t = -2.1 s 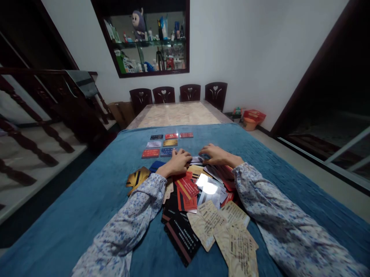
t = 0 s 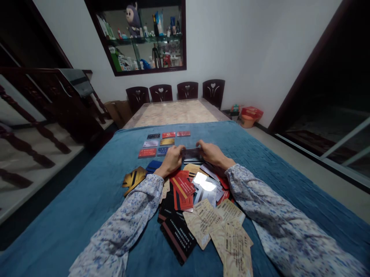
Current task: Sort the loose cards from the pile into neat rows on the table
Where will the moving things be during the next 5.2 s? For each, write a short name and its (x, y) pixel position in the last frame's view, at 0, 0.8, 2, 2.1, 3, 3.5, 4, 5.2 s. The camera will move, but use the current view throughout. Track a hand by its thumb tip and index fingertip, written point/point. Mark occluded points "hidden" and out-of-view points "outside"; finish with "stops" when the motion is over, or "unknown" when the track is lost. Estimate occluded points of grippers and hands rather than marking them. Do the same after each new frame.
silver-lavender card: (191, 153) (190, 152) (189, 153) (188, 153) (166, 149) (155, 145) (151, 142) (150, 143)
left hand: (180, 156)/(186, 151) (181, 159)/(185, 148) (179, 159)/(182, 152) (178, 159)/(181, 152) (157, 156)/(161, 150) (148, 152)/(151, 146) (144, 148)/(148, 142) (147, 150)/(148, 147)
right hand: (201, 152)/(195, 147) (200, 157)/(195, 147) (198, 159)/(194, 150) (197, 159)/(193, 150) (175, 155)/(173, 149) (165, 150)/(164, 147) (161, 147)/(159, 143) (158, 148)/(159, 146)

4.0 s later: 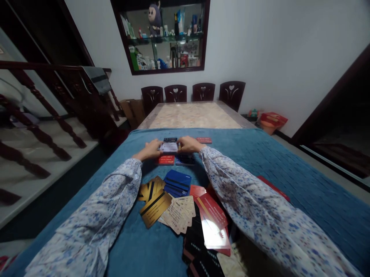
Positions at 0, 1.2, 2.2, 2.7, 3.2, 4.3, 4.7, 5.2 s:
left hand: (161, 152)/(164, 145) (163, 154)/(163, 150) (159, 154)/(162, 148) (160, 151)/(163, 148) (168, 155)/(170, 155) (201, 171)/(204, 167) (202, 176)/(210, 173) (203, 176)/(211, 175)
right hand: (179, 153)/(177, 148) (176, 153)/(175, 150) (175, 151)/(176, 147) (181, 146)/(178, 145) (188, 148)/(186, 149) (226, 163)/(220, 164) (228, 173)/(223, 167) (227, 175)/(221, 170)

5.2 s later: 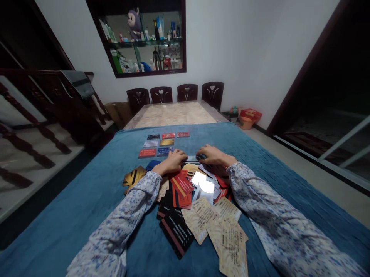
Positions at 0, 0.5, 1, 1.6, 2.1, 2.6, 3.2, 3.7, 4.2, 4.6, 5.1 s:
gray-blue card: (193, 158) (192, 158) (191, 160) (192, 155) stops
left hand: (180, 164)/(187, 163) (180, 163)/(188, 162) (178, 160)/(187, 159) (179, 156)/(185, 156) (180, 154)/(186, 149) (181, 154)/(186, 148) (182, 155)/(186, 147) (182, 156)/(185, 148) (182, 157)/(186, 150) (183, 158)/(185, 151) (180, 159)/(185, 153)
right hand: (200, 161)/(196, 159) (198, 163)/(196, 159) (200, 158)/(195, 158) (202, 154)/(199, 156) (200, 152)/(196, 147) (200, 152)/(197, 146) (200, 155)/(196, 146) (200, 155)/(195, 147) (199, 157)/(195, 148) stops

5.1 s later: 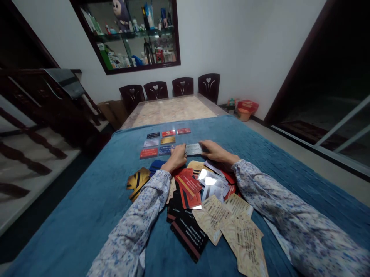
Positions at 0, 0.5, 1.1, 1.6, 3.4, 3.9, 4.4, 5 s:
gray-blue card: (193, 149) (190, 147) (172, 147) (157, 144) (148, 141) (148, 141) (153, 142) (153, 142)
left hand: (184, 156)/(187, 150) (181, 155)/(184, 148) (167, 154)/(168, 149) (155, 152)/(156, 147) (144, 149)/(146, 148) (144, 149)/(147, 148) (144, 148)/(147, 143) (157, 142)/(161, 140)
right hand: (202, 154)/(196, 146) (198, 153)/(195, 148) (181, 151)/(180, 148) (169, 149)/(169, 146) (159, 148)/(159, 143) (159, 147)/(159, 144) (162, 142)/(162, 140) (180, 138)/(177, 140)

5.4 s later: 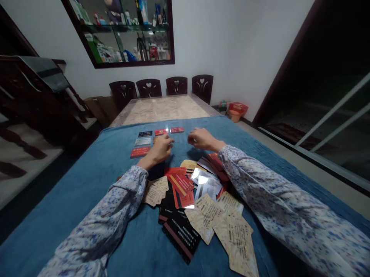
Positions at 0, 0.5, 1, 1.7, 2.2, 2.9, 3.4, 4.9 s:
red card: (217, 162) (217, 162) (220, 159) (206, 152) (194, 151) (197, 152) (193, 152) (194, 147)
red gold-striped card stack: (217, 164) (217, 164) (221, 162) (206, 154) (194, 154) (196, 155) (192, 155) (195, 155)
left hand: (171, 145)/(176, 144) (194, 153)/(198, 151) (206, 162)/(218, 157) (193, 156)/(204, 151) (188, 156)/(194, 154) (188, 155)/(190, 157) (182, 157)/(186, 156) (183, 149)/(187, 145)
right hand: (192, 142)/(189, 144) (214, 148)/(214, 150) (222, 155)/(221, 157) (206, 153)/(202, 152) (195, 152)/(191, 148) (197, 157)/(198, 154) (196, 157)/(194, 156) (200, 148)/(194, 143)

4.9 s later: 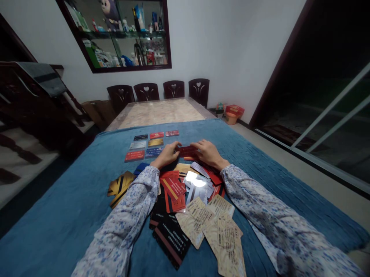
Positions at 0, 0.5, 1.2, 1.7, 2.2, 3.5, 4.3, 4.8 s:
red card: (187, 151) (187, 150) (187, 150) (187, 151) (183, 147) (172, 134) stops
left hand: (178, 153)/(182, 148) (178, 155)/(182, 148) (180, 157)/(183, 149) (180, 157)/(183, 151) (176, 153)/(176, 149) (165, 140)/(166, 136) stops
right hand: (195, 151)/(189, 146) (195, 152)/(191, 145) (194, 155)/(192, 145) (194, 155)/(194, 151) (189, 152)/(191, 149) (178, 138)/(177, 135) stops

